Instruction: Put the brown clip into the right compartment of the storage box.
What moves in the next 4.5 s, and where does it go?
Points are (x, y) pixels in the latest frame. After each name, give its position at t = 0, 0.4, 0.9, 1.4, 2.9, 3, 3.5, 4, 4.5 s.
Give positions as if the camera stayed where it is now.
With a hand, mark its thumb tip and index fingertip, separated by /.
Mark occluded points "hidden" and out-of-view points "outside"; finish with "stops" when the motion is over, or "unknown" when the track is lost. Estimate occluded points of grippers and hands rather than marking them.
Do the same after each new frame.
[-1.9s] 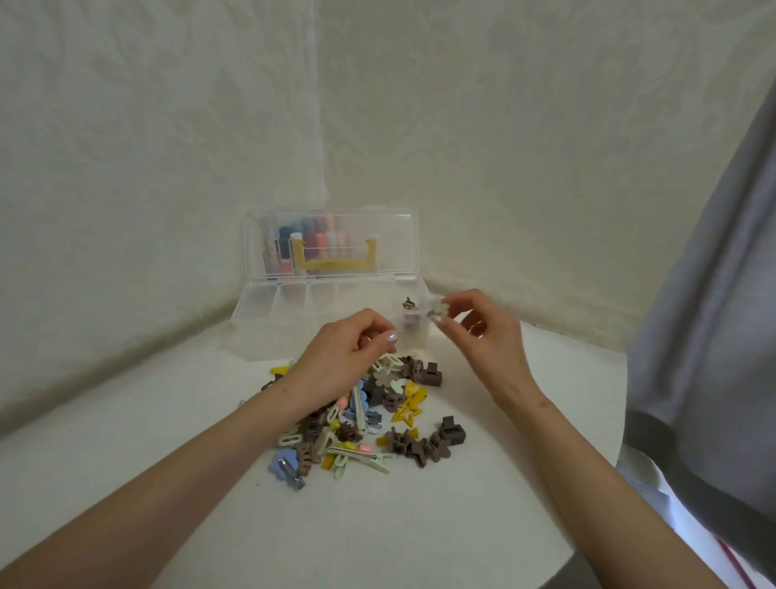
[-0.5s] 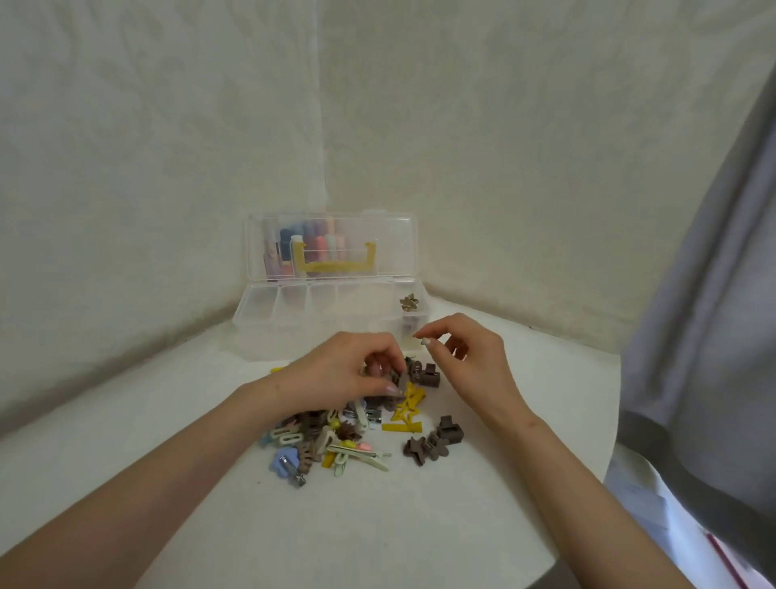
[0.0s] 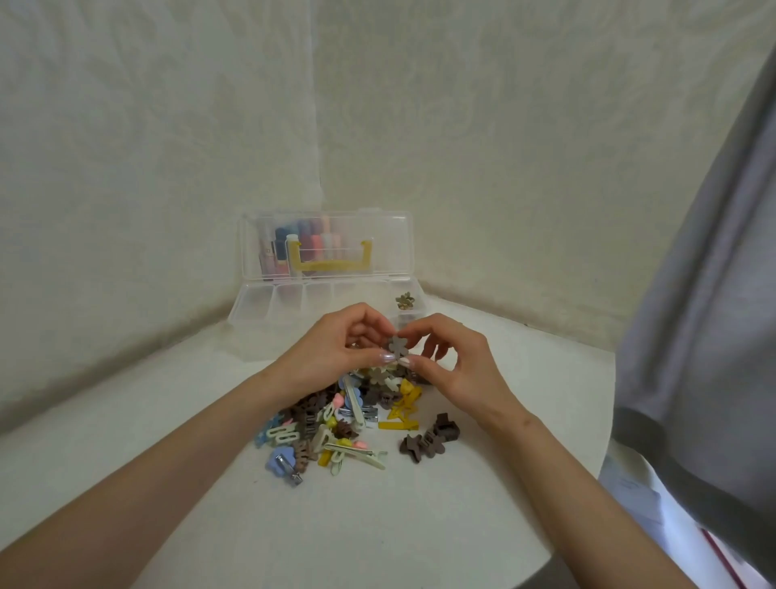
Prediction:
grey-brown flower claw clip: (396, 347) (435, 308) (410, 307) (410, 307) hidden hidden hidden hidden hidden
brown flower claw clip: (430, 443) (430, 443) (430, 443) (431, 443) (406, 291) (403, 299) stops
dark brown square claw clip: (445, 427) (445, 427) (445, 427) (445, 427) (445, 427) (445, 427) (438, 426) (372, 294) hidden
left hand: (392, 357)/(395, 335) (382, 338)/(380, 329) (379, 327)/(380, 321) (434, 438)/(421, 412) (395, 345)/(397, 343) (398, 348)/(401, 343) (450, 433)/(453, 402) (380, 301)/(376, 286) (383, 300)/(381, 285)
right hand: (404, 356)/(399, 336) (437, 314)/(440, 308) (435, 292)/(424, 288) (442, 328)/(428, 325) (409, 278)/(415, 275) (413, 280)/(418, 277) (438, 312)/(427, 307) (433, 336)/(424, 337) (419, 369)/(413, 357)

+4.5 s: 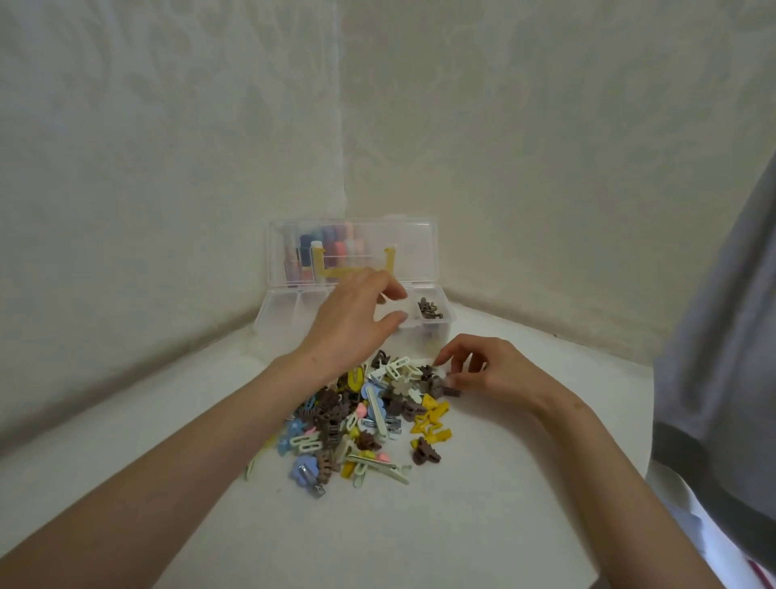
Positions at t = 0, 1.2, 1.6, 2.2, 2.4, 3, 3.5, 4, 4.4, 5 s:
brown square claw clip: (446, 386) (411, 295) hidden hidden hidden hidden hidden hidden hidden hidden
pale grey flower claw clip: hidden (401, 381) (401, 381) (401, 381) (402, 383) (420, 350) (442, 300) (430, 309) stops
left hand: (406, 309)/(405, 294) (400, 345)/(403, 343) (413, 360)/(418, 352) (408, 401)/(399, 372) (412, 391)/(401, 370) (417, 344)/(412, 339) (397, 363)/(402, 366) (374, 356)/(386, 357) (362, 358)/(396, 362) (375, 389)/(384, 381)
right hand: (442, 380)/(436, 368) (416, 297)/(413, 284) (436, 300)/(426, 294) (435, 353)/(426, 352) (436, 352)/(427, 351) (421, 354)/(425, 346) (446, 301)/(450, 300) (439, 299)/(435, 307) (453, 296)/(447, 303) (454, 310)/(442, 321)

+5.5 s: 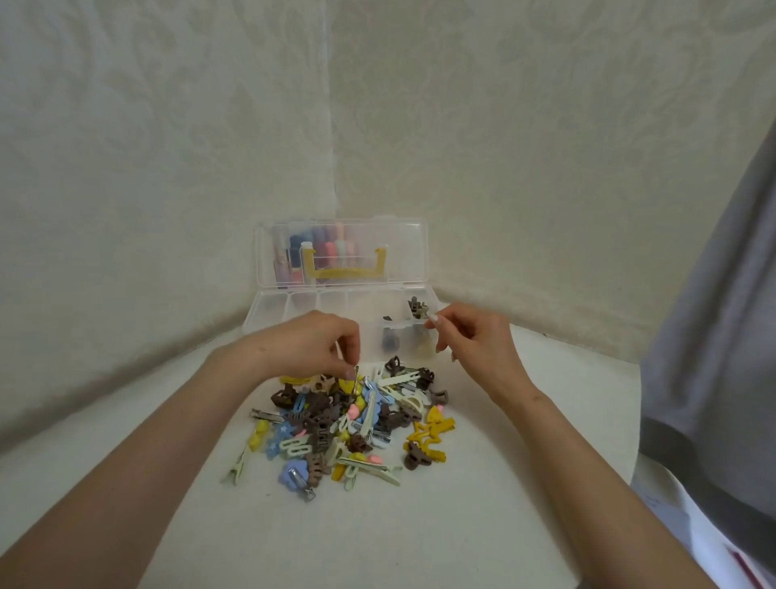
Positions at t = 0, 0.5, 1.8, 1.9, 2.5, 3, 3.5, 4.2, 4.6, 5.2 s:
small taupe claw clip: hidden (363, 358) (427, 309) (426, 309) (420, 312) hidden hidden hidden hidden hidden
brown rectangular claw clip: hidden hidden hidden hidden (312, 394) (324, 380) (344, 366) (409, 313) (412, 291) (420, 303)
left hand: (360, 376)/(361, 362) (367, 345)/(367, 350) (339, 351)/(340, 354) (346, 362)/(348, 359) (322, 406)/(335, 393) (338, 366)/(343, 367) (342, 375)/(349, 363) (348, 346)/(356, 336) (344, 345)/(347, 342) (311, 370)/(320, 362)
right hand: (434, 317)/(428, 330) (407, 339)/(404, 343) (430, 304)/(433, 306) (430, 302)/(430, 303) (423, 306)/(419, 310) (426, 308)/(427, 317) (427, 302)/(429, 314) (400, 324)/(409, 306) (416, 302)/(409, 276) (409, 325)/(388, 320)

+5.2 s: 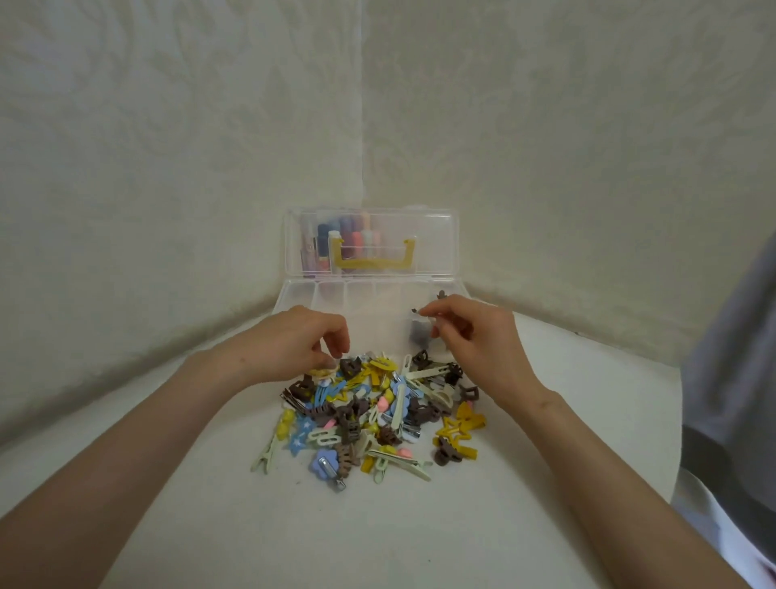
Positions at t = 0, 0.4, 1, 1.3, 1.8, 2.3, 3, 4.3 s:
brown rounded claw clip: (302, 389) (301, 387) (355, 363) (395, 354) (449, 300) (421, 312) stops
dark brown rectangular claw clip: (350, 367) (350, 367) hidden hidden hidden hidden (353, 370) (458, 280)
left hand: (339, 360)/(348, 353) (311, 391)/(318, 380) (362, 346)/(353, 346) (393, 339)/(379, 342) (376, 350)/(381, 350) (377, 371)/(385, 368) (352, 371)/(368, 352) (379, 331)/(384, 328)
right hand: (440, 318)/(419, 313) (446, 328)/(428, 327) (402, 348)/(399, 332) (383, 369)/(400, 336) (446, 309)/(454, 297) (446, 283)/(445, 273) (458, 309)/(445, 307) (456, 287)/(462, 288)

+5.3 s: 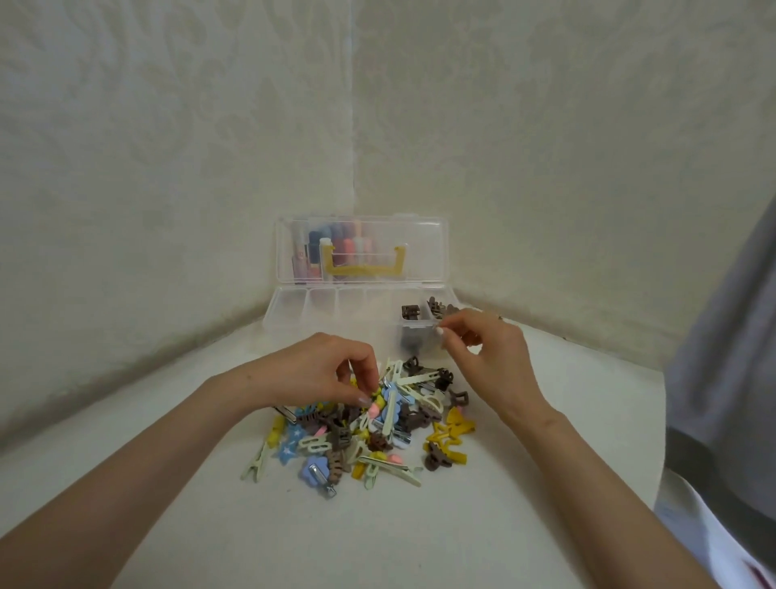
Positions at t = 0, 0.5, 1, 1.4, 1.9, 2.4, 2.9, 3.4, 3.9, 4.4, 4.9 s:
brown openwork claw clip: (409, 419) (407, 416) (428, 348) (434, 338) (452, 293) (451, 300) (449, 307) (448, 313) (449, 311) (454, 290) (451, 291)
taupe flower claw clip: hidden hidden (337, 416) (347, 389) (355, 384) (380, 361) (442, 301) (437, 306) stops
left hand: (381, 404)/(383, 390) (378, 378)/(376, 374) (333, 436)/(349, 405) (344, 388)/(359, 381) (367, 380)/(356, 381) (382, 362)/(383, 352) (381, 354)/(383, 347) (379, 352)/(380, 352) stops
right hand: (442, 331)/(435, 333) (399, 430)/(395, 393) (420, 358)/(434, 336) (429, 353)/(431, 327) (449, 308)/(446, 280) (425, 330)/(398, 305) (436, 316)/(439, 301) (445, 292)/(447, 279) (446, 301)/(448, 304) (449, 278)/(457, 286) (449, 279)/(454, 283)

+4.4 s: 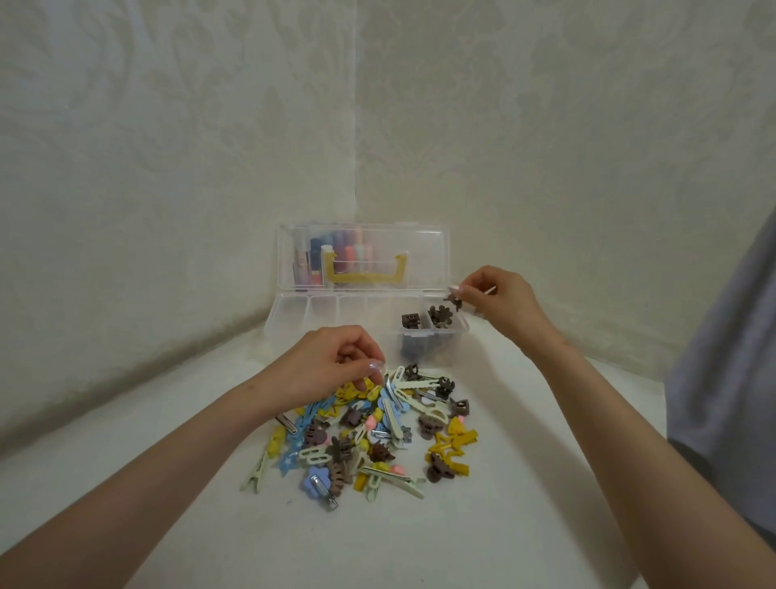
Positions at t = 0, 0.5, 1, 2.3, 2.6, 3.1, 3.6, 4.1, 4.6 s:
brown openwork claw clip: (456, 299) (452, 300) (442, 317) hidden hidden hidden hidden hidden hidden
olive-brown flower claw clip: (339, 449) (339, 449) (339, 449) (339, 449) (339, 449) (339, 449) (350, 448) (365, 436) (379, 369)
left hand: (381, 363)/(382, 364) (381, 363)/(382, 364) (380, 358)/(382, 358) (367, 417)/(351, 410) (365, 398)/(356, 392) (355, 405)/(352, 387) (369, 428)/(363, 427) (379, 441)/(375, 432) (382, 355)/(379, 368)
right hand: (450, 287)/(458, 295) (451, 288)/(456, 292) (438, 307)/(446, 308) (407, 351)/(401, 350) (406, 356)/(398, 353) (407, 356)/(399, 357) (405, 358)/(398, 358) (405, 359)/(398, 357) (378, 381)/(382, 355)

